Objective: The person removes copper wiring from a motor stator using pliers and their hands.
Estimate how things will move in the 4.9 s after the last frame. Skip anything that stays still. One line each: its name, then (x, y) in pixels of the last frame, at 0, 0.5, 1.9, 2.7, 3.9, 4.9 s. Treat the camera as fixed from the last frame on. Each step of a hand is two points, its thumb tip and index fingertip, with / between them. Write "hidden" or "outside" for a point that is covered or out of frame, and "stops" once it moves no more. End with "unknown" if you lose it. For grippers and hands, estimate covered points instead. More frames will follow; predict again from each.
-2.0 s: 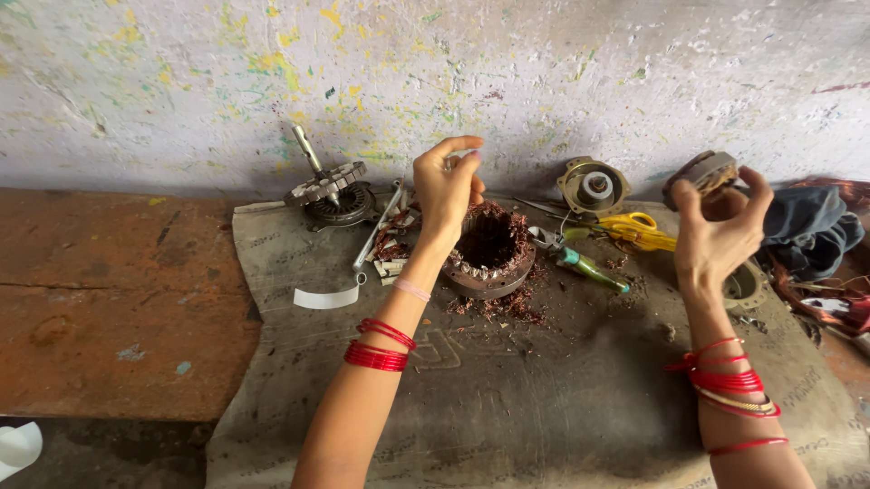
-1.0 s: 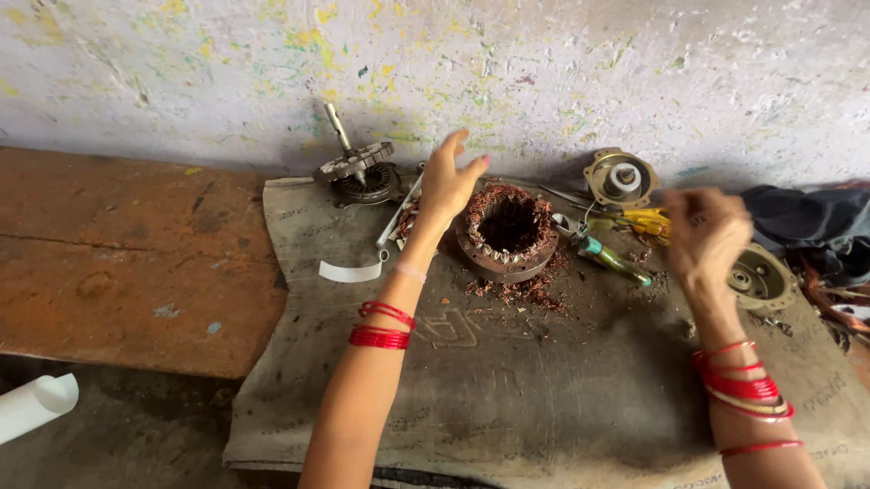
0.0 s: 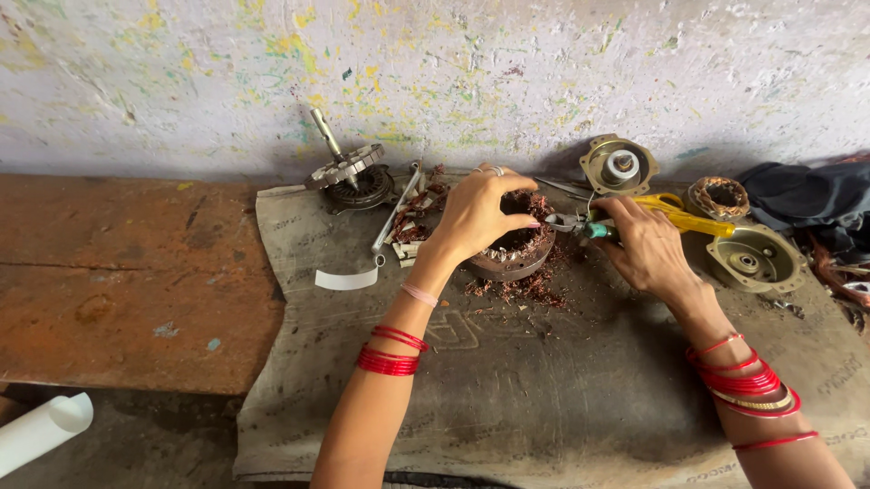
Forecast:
green-handled pliers: (595, 231) (601, 222) (605, 220) (620, 210) (631, 206) (592, 219)
white cylindrical capacitor with wires: hidden (579, 238) (579, 238) (584, 247) (635, 297) (635, 297)
left hand: (536, 222)/(532, 184) (534, 224)/(532, 185) (533, 225)/(533, 187) (581, 249)/(573, 240) (486, 164)/(475, 146) (518, 189)/(501, 188)
right hand: (597, 242)/(597, 207) (602, 233)/(606, 195) (616, 223)/(611, 192) (607, 213)/(618, 183) (617, 205)/(631, 184) (615, 237)/(606, 186)

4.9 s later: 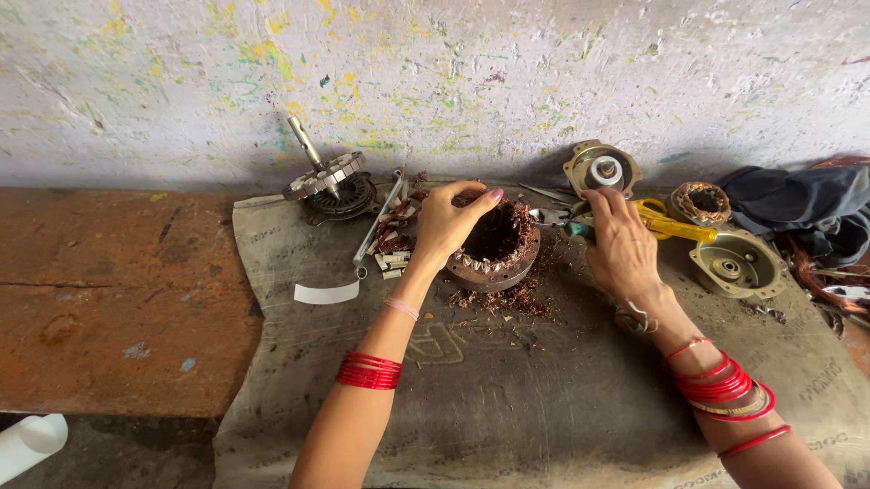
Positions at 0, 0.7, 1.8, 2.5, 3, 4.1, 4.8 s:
green-handled pliers: (576, 225) (578, 229) (569, 231) (579, 226) (591, 240) (572, 234) (577, 229)
yellow-handled screwdriver: (672, 228) (675, 254) (658, 278) (653, 329) stops
left hand: (501, 197)/(485, 195) (502, 202)/(486, 196) (495, 192)/(487, 200) (498, 197)/(484, 196) (495, 198)/(491, 196) (484, 187)/(482, 197) (495, 197)/(483, 197)
right hand: (599, 244)/(590, 193) (588, 239)/(585, 217) (576, 247)/(584, 223) (591, 254)/(581, 254) (605, 264)/(589, 266) (568, 244)/(582, 227) (585, 252)/(605, 256)

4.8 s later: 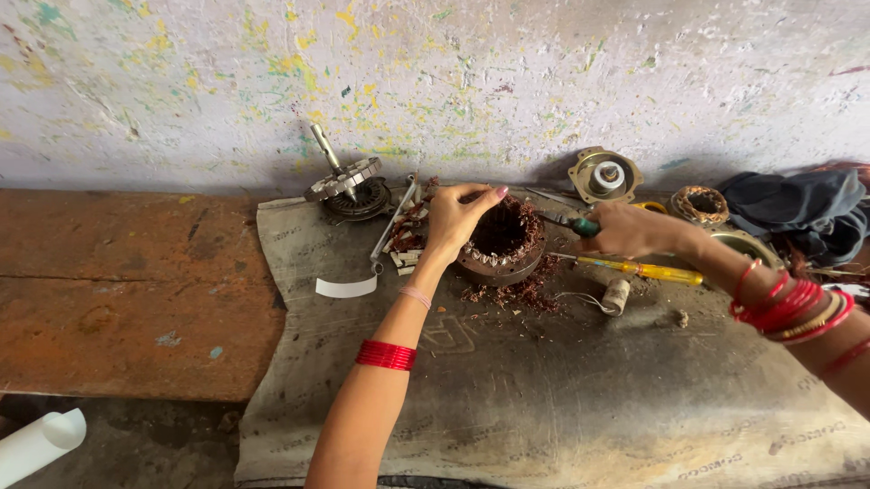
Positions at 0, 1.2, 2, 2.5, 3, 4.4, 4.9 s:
green-handled pliers: (580, 225) (581, 241) (581, 239) (581, 257) (579, 262) (612, 244) (581, 236)
left hand: (504, 195)/(492, 195) (505, 200)/(496, 197) (503, 198)/(492, 196) (490, 185)/(487, 195) (487, 185)/(487, 193) (496, 187)/(489, 193) (495, 185)/(489, 192)
right hand: (589, 247)/(607, 250) (584, 261)/(589, 253) (583, 258)/(601, 251) (576, 276)/(563, 271) (592, 267)/(563, 255) (598, 282)/(576, 250) (611, 261)/(594, 195)

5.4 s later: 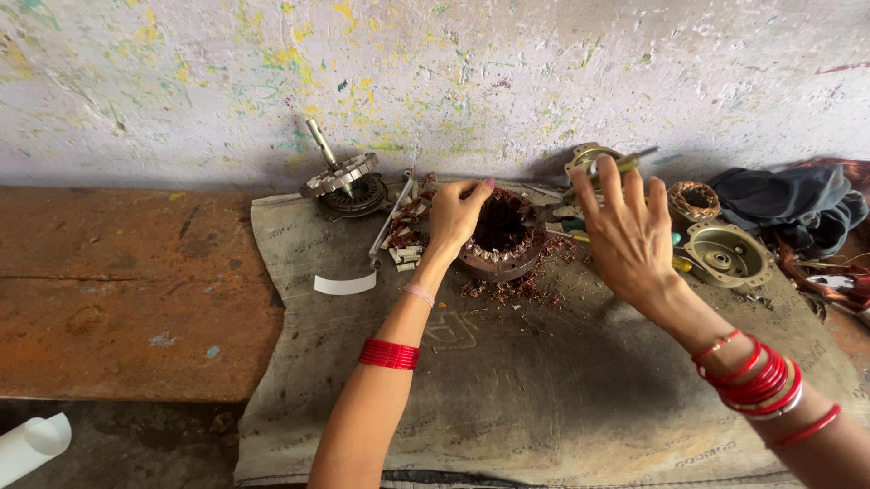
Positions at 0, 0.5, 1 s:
green-handled pliers: (578, 217) (565, 195) (566, 188)
right hand: (612, 223)/(582, 167) (587, 200)/(566, 149) (589, 196)/(568, 147)

